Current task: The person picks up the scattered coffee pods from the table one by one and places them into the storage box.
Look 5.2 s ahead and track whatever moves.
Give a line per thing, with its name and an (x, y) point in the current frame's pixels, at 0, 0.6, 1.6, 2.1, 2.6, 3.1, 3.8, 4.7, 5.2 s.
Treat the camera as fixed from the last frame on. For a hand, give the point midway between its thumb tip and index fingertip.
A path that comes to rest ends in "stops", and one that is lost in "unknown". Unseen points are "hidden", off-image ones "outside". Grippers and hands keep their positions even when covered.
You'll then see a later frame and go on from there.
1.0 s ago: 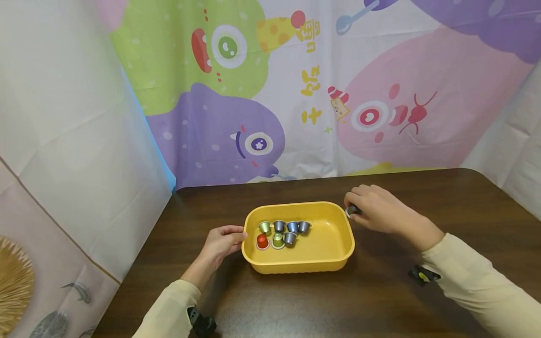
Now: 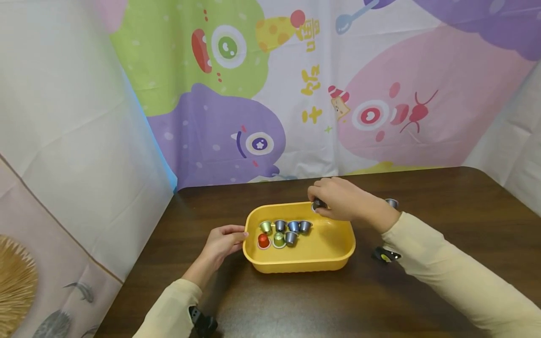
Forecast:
dark gray coffee pod: (318, 205) (301, 207) (306, 236) (305, 241) stops
right hand: (310, 205) (295, 211) (299, 233) (297, 234) (307, 221) (321, 206) (355, 202) (375, 199) (378, 204)

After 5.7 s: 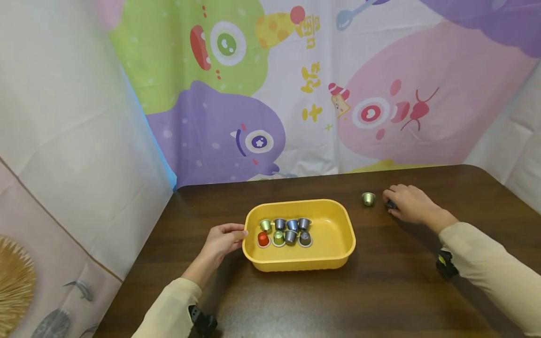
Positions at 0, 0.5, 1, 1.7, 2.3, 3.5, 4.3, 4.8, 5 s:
blue-gray coffee pod: (391, 204) (388, 204) (385, 207) (385, 212) (382, 214) (375, 216) (360, 212) (340, 209) (334, 209)
right hand: (380, 205) (376, 204) (373, 207) (372, 214) (368, 216) (361, 218) (348, 217) (331, 214) (326, 213)

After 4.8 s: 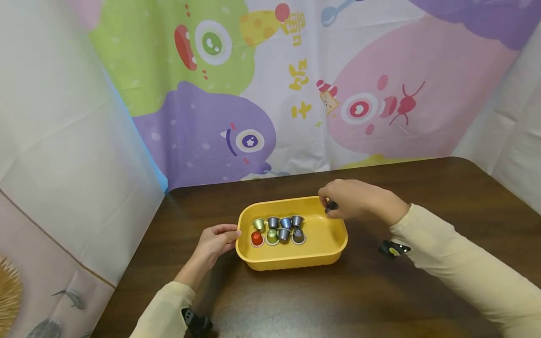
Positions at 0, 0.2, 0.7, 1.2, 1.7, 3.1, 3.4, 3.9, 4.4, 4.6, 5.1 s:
blue-gray coffee pod: (331, 206) (325, 206) (312, 205) (312, 211) (312, 216) (308, 225) stops
right hand: (323, 211) (317, 210) (306, 211) (305, 210) (304, 214) (304, 217) (309, 211) (323, 199) (336, 193) (341, 193) (348, 193)

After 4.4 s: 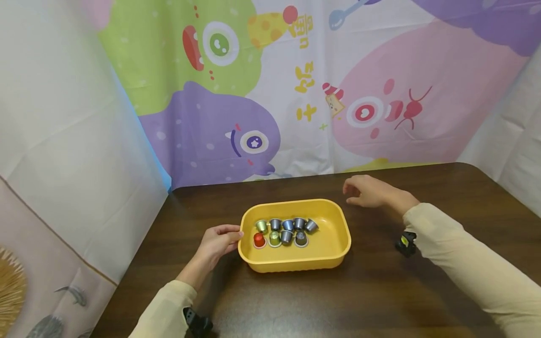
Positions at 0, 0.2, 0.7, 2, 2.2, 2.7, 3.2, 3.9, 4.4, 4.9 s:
green coffee pod: hidden hidden (363, 196) (364, 203) (362, 205) (361, 208) (363, 209) (353, 211) (337, 211) (322, 211)
right hand: (340, 196) (345, 196) (352, 196) (354, 203) (353, 204) (351, 206) (353, 209) (343, 210) (330, 210) (316, 213)

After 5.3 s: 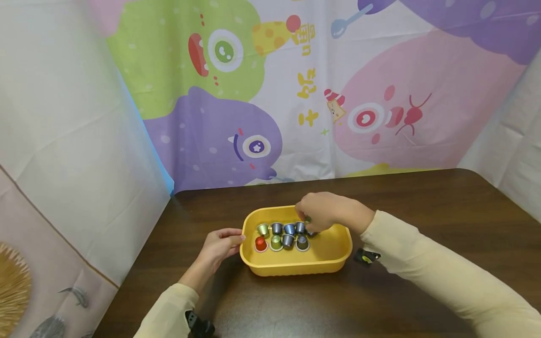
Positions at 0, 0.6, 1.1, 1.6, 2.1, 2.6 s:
green coffee pod: (307, 220) (312, 229) (317, 237) (318, 238) (320, 240) (322, 241)
right hand: (302, 222) (300, 225) (306, 233) stops

